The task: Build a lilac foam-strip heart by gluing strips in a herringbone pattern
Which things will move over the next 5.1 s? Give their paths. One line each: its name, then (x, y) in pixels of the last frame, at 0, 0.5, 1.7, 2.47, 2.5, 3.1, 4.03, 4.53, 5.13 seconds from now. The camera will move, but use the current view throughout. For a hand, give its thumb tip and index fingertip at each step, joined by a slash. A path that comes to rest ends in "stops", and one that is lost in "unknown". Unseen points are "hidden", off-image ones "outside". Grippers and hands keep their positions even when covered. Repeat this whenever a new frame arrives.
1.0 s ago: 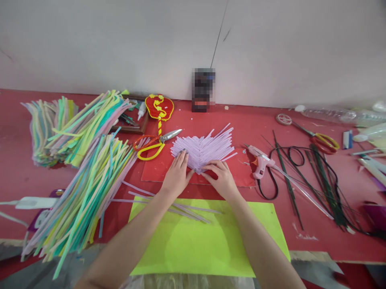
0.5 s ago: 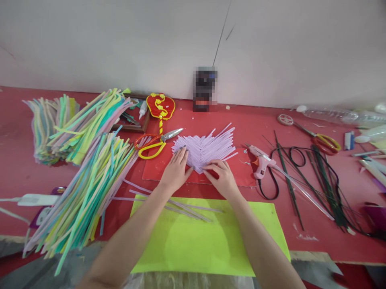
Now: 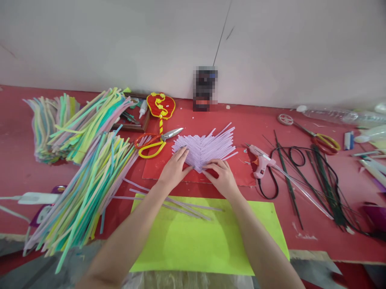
left hand: (192, 165)/(191, 150) (189, 168)/(195, 163) (197, 171)/(199, 171) (196, 171)/(199, 171) (196, 171)/(199, 171) (196, 171)/(200, 170) (202, 178)/(205, 164) (203, 180)/(207, 167) (196, 171)/(202, 164)
right hand: (205, 171)/(202, 169) (202, 172)/(202, 168) (205, 171)/(202, 171) (205, 172)/(203, 171) (205, 171)/(203, 171) (209, 170)/(205, 170) (210, 169)/(208, 167) (244, 163)/(242, 160) (263, 163)/(267, 166)

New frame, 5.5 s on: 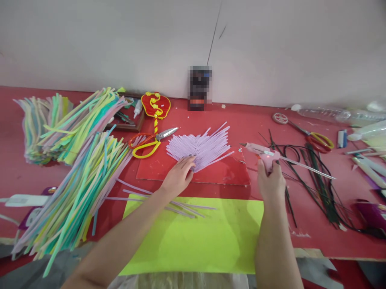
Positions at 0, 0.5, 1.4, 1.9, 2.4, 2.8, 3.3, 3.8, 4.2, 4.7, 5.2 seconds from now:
pink hot glue gun: (265, 155) (229, 163) (222, 165) (224, 165) (229, 164) (233, 163) (235, 164) (241, 163) (242, 163) (243, 162) (246, 162)
right hand: (258, 163)/(267, 162) (225, 174)/(234, 167) (223, 176)/(228, 171) (225, 177)/(229, 172) (229, 177)/(235, 171) (232, 176)/(237, 170) (234, 175)/(240, 169) (238, 174)/(244, 169) (239, 173)/(245, 168) (240, 173)/(247, 168) (242, 173)/(249, 167)

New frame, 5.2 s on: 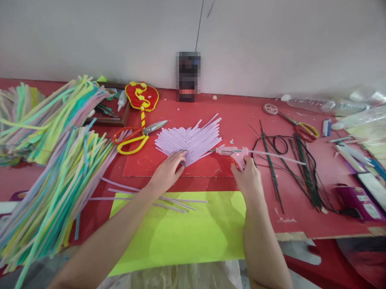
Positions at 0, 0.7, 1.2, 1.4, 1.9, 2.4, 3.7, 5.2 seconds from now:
pink hot glue gun: (236, 154) (238, 153) (239, 153) (245, 152) (250, 154) (251, 158) stops
right hand: (233, 165)/(239, 159) (234, 164)/(241, 159) (234, 163)/(243, 158) (239, 161)/(250, 157) (248, 158)/(258, 158) (219, 155)/(213, 149) (214, 150)/(209, 148) (211, 150)/(208, 148)

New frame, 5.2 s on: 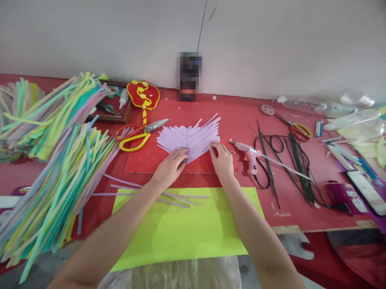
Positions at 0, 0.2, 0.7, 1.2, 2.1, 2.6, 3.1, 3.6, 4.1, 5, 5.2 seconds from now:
right hand: (212, 148)/(209, 146) (212, 148)/(209, 146) (211, 148)/(209, 147) (211, 148)/(209, 147) (211, 148)/(209, 147) (210, 149)/(210, 147) (206, 151)/(209, 147) (205, 151)/(209, 147) (203, 151)/(209, 147) (199, 156)/(207, 146) (197, 156)/(207, 145)

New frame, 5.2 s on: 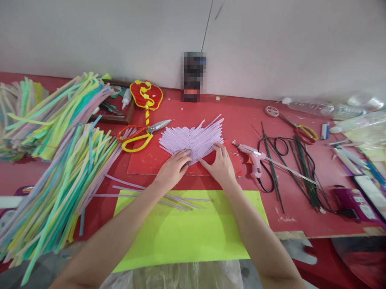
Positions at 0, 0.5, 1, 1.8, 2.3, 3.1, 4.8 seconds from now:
right hand: (200, 158)/(210, 147) (200, 159)/(213, 141) (201, 158)/(205, 140) (198, 161)/(205, 139) (204, 159)/(215, 138) (205, 172)/(207, 151) (198, 174)/(197, 157)

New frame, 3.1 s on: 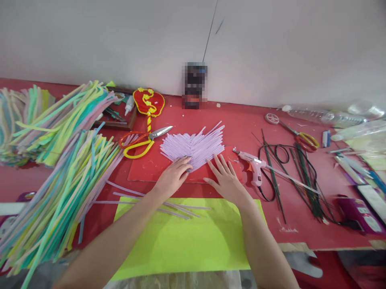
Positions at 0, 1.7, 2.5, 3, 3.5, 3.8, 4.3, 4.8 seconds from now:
pink hot glue gun: (255, 165) (255, 165) (261, 159) (264, 156) (257, 153) (256, 152) (254, 153) (252, 151)
left hand: (186, 172)/(192, 170) (182, 173)/(188, 168) (184, 177)/(189, 173) (182, 174)/(186, 168) (183, 161)/(187, 155) (184, 172)/(192, 170) (184, 165)/(190, 169) (183, 164)/(191, 165)
right hand: (205, 180)/(207, 159) (198, 181)/(197, 164) unknown

